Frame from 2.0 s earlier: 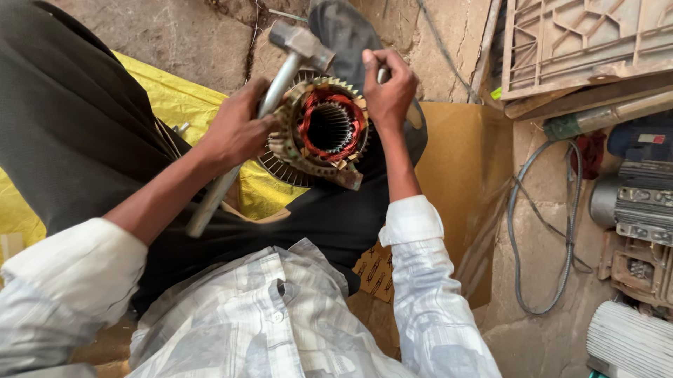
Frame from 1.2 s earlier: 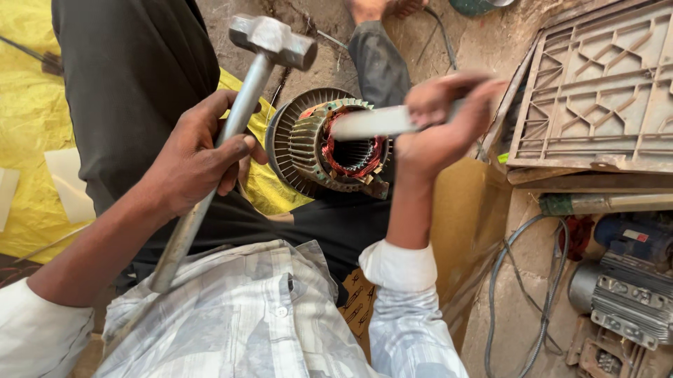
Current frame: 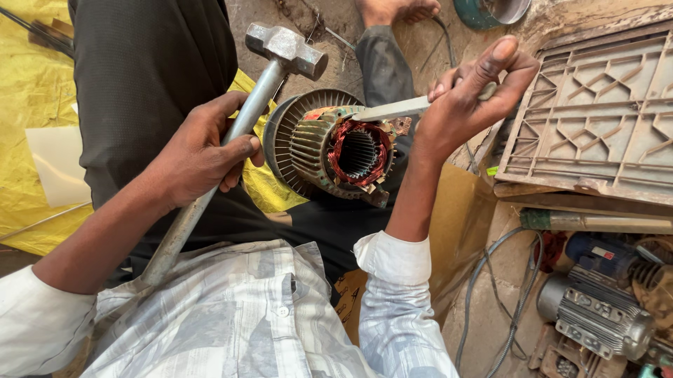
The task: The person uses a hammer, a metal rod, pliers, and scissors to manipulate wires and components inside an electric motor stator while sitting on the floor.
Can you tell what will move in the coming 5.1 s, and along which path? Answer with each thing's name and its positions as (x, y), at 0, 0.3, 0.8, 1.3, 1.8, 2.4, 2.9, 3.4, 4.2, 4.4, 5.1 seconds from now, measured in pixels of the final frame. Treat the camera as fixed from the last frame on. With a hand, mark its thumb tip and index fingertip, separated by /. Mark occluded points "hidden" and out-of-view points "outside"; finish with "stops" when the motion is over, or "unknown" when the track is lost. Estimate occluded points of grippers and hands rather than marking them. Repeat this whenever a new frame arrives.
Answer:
steel hammer with metal handle: (241, 128) (244, 130) (242, 138) (244, 139) (248, 133) (227, 124) (237, 124) (247, 126) (218, 106) (224, 107) (293, 106)
flat metal rod: (421, 105) (418, 93) (417, 115) (334, 167) (321, 166) (360, 146) (375, 113) (387, 107) (393, 97) (400, 99) (421, 130)
left hand: (259, 137)/(265, 113) (263, 139)/(266, 115) (262, 146)/(269, 119) (263, 145)/(268, 115) (265, 148)/(270, 115) (241, 135)/(247, 100) (257, 129)/(253, 90) (259, 132)/(263, 107) (242, 109)/(241, 53) (241, 116)/(248, 65) (312, 107)/(307, 52)
right hand: (499, 53)/(480, 66) (484, 17)/(479, 38) (512, 79)/(491, 89) (344, 206)/(339, 197) (266, 212)/(275, 212) (368, 142)/(367, 135) (427, 77)/(417, 83) (447, 75)/(430, 85) (471, 30)/(440, 52) (487, 31)/(458, 54) (492, 102)/(479, 113)

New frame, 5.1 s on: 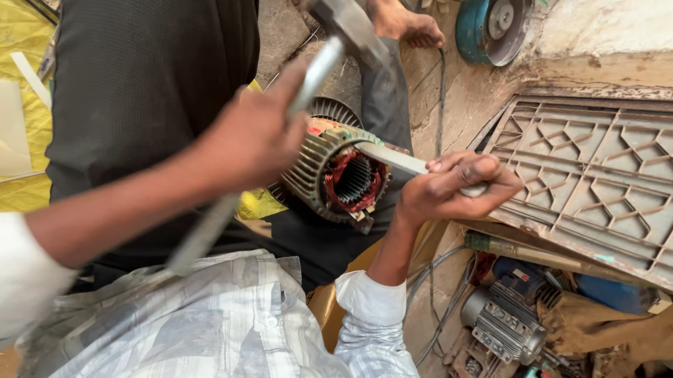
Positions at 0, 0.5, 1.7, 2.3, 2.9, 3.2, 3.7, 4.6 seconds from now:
steel hammer with metal handle: (289, 110) (290, 125) (282, 123) (270, 118) (270, 116) (267, 122) (277, 142) (287, 134)
flat metal rod: (417, 168) (430, 158) (332, 202) (403, 157) (428, 159) (408, 173) (408, 169) (434, 178)
left hand: (311, 117)/(317, 54) (303, 134)/(315, 78) (294, 127)/(301, 84) (286, 126)/(293, 72) (283, 123)/(287, 77) (280, 134)/(288, 80) (289, 155)/(299, 106) (300, 148)/(314, 110)
right hand: (496, 162)/(477, 165) (534, 133)/(502, 142) (286, 275)/(298, 262) (504, 147)/(468, 155) (547, 169)/(500, 168) (510, 179)/(475, 179) (483, 170)/(462, 176) (505, 174)/(484, 169)

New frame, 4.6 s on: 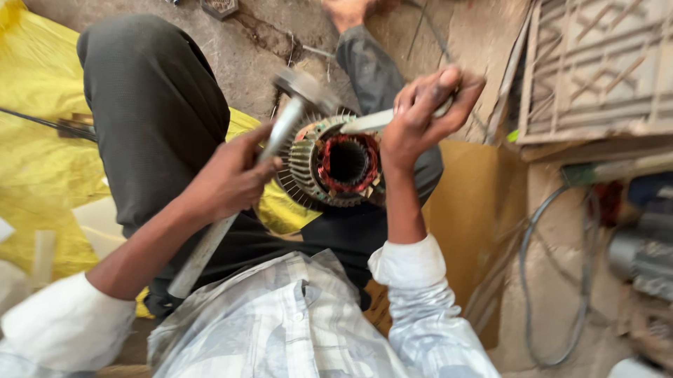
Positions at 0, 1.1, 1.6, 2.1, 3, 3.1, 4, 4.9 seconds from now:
steel hammer with metal handle: (265, 155) (267, 141) (361, 97) (354, 94) (272, 103) (269, 106) (316, 106) (290, 101)
flat metal rod: (389, 118) (355, 152) (342, 149) (339, 151) (435, 137) (453, 151) (411, 216) (445, 142)
finned motor stator with copper windings: (332, 160) (332, 160) (332, 160) (332, 160) (332, 160) (332, 160) (347, 146) (346, 141)
left hand: (277, 160)/(279, 125) (271, 159)/(276, 122) (368, 119)/(394, 135) (366, 122)/(389, 135) (282, 124)/(280, 70) (275, 131)/(273, 74) (325, 116)/(323, 99) (307, 108)/(304, 85)
right hand: (447, 71)/(437, 79) (343, 131)/(342, 132) (261, 169)/(295, 169) (264, 162)/(296, 168) (474, 103)/(456, 97) (502, 113)/(476, 117) (379, 186)/(393, 170) (402, 125)/(398, 111)

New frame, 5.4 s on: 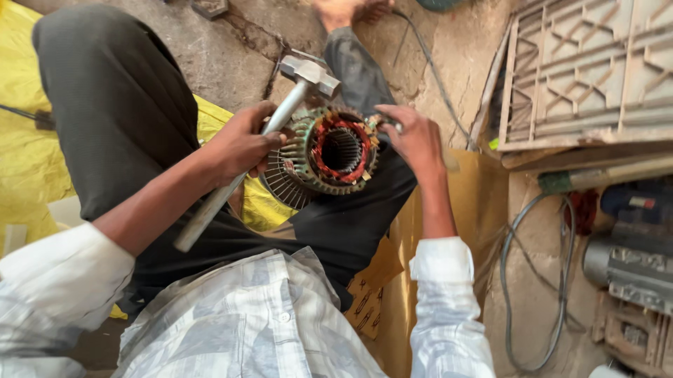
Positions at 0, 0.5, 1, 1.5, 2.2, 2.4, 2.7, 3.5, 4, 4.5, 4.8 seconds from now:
steel hammer with metal handle: (271, 129) (204, 127) (198, 128) (205, 130) (203, 130) (203, 130) (213, 126) (256, 131) (241, 130) (261, 158) (230, 120)
flat metal rod: (421, 142) (396, 117) (398, 128) (389, 86) (370, 85) (365, 87) (366, 92) (368, 93) (355, 97) (361, 102) (361, 98)
left hand: (287, 137)/(285, 123) (224, 128)/(228, 108) (218, 129)/(221, 111) (223, 130)/(226, 110) (222, 131)/(223, 112) (224, 132)/(224, 112) (227, 126)/(231, 103) (276, 126)/(279, 96) (265, 112)/(265, 66) (270, 159)/(276, 133) (243, 122)/(237, 91)
right hand: (386, 123)/(382, 103) (338, 110)/(334, 108) (354, 117)/(349, 112) (482, 23)/(441, 43) (394, 21)/(412, 41) (384, 25)/(402, 41) (391, 22)/(394, 40) (408, 22)/(400, 38) (392, 37)/(384, 54) (394, 33)/(387, 50) (407, 33)/(391, 51)

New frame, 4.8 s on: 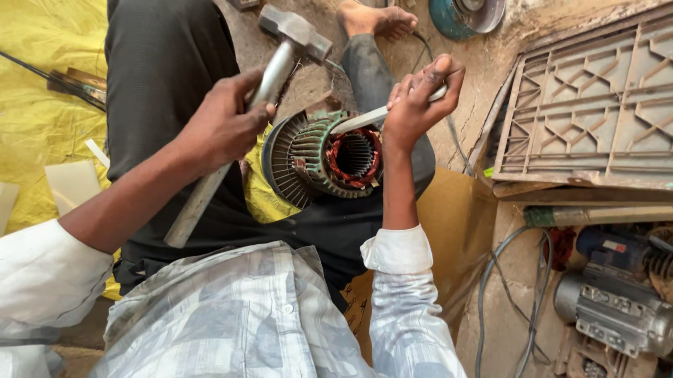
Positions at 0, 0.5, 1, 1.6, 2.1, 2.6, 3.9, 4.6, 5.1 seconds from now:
steel hammer with metal handle: (257, 105) (271, 139) (270, 122) (293, 115) (299, 135) (287, 120) (298, 137) (273, 143) (318, 135)
flat metal rod: (386, 111) (392, 108) (397, 111) (402, 112) (405, 117) (420, 120) (404, 112) (414, 117) (430, 113)
left hand: (271, 109)/(268, 79) (281, 144)/(286, 113) (285, 129)/(288, 108) (316, 112)/(321, 80) (315, 137)/(320, 106) (303, 133)/(306, 98) (299, 148)/(346, 149) (278, 157)/(300, 117) (299, 146)/(358, 135)
right hand: (442, 63)/(423, 75) (444, 53)/(426, 66) (456, 69)/(439, 81) (464, 79)/(448, 86) (452, 78)/(439, 89) (470, 95)/(455, 90) (439, 70)/(422, 69) (440, 80)/(424, 89) (462, 86)/(446, 88)

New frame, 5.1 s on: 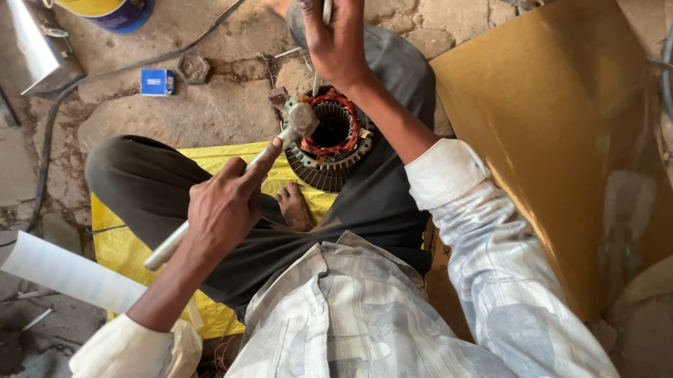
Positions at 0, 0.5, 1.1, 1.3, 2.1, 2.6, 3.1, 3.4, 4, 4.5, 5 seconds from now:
steel hammer with metal handle: (250, 171) (244, 167) (239, 161) (252, 139) (225, 138) (249, 179) (256, 186) (226, 196) (229, 288) (248, 302) (212, 304)
flat metal rod: (322, 47) (451, 62) hidden hidden hidden hidden hidden hidden hidden hidden hidden
left hand: (253, 188)/(275, 140) (252, 179)/(271, 134) (257, 171)/(278, 125) (270, 146)/(298, 110) (257, 140)/(307, 123) (260, 187)/(255, 146) (267, 195)/(259, 158) (238, 208)/(222, 174) (232, 280)/(217, 270) (261, 294)/(231, 286) (198, 259)/(183, 240)
right hand: outside/(311, 11) outside/(484, 6) (411, 132)/(415, 130) (309, 174)/(324, 146) (308, 171)/(320, 150) (305, 169)/(317, 142) (305, 169)/(319, 143) (316, 160)/(319, 142) (299, 102)/(291, 105) (304, 95)/(288, 102) (288, 125)/(283, 129)

